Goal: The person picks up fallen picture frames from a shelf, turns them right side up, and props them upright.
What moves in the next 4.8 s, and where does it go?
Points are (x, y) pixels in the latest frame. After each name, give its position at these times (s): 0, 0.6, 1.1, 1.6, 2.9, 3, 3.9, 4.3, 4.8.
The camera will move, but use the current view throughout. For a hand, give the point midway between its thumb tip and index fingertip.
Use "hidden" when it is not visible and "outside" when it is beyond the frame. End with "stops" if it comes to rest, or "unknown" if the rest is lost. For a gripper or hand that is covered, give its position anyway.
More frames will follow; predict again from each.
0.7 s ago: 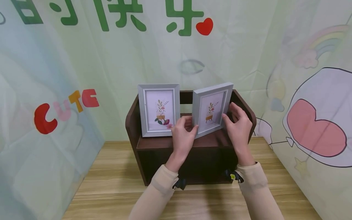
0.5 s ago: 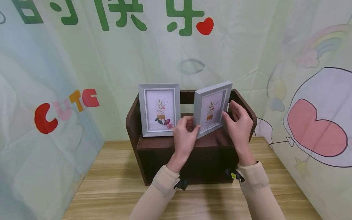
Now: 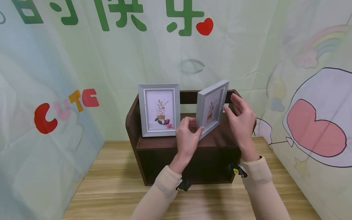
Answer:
left hand: (194, 124) (196, 124) (197, 124) (199, 126) (203, 128) (202, 128) (201, 131) (200, 131) (195, 130)
right hand: (221, 101) (215, 92) (207, 93) (205, 96) stops

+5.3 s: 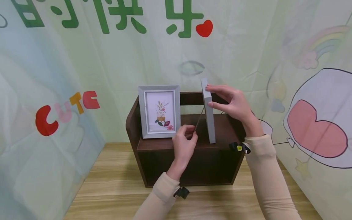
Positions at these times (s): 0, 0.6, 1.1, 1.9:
left hand: (189, 129) (183, 129) stops
right hand: (202, 98) (195, 99) stops

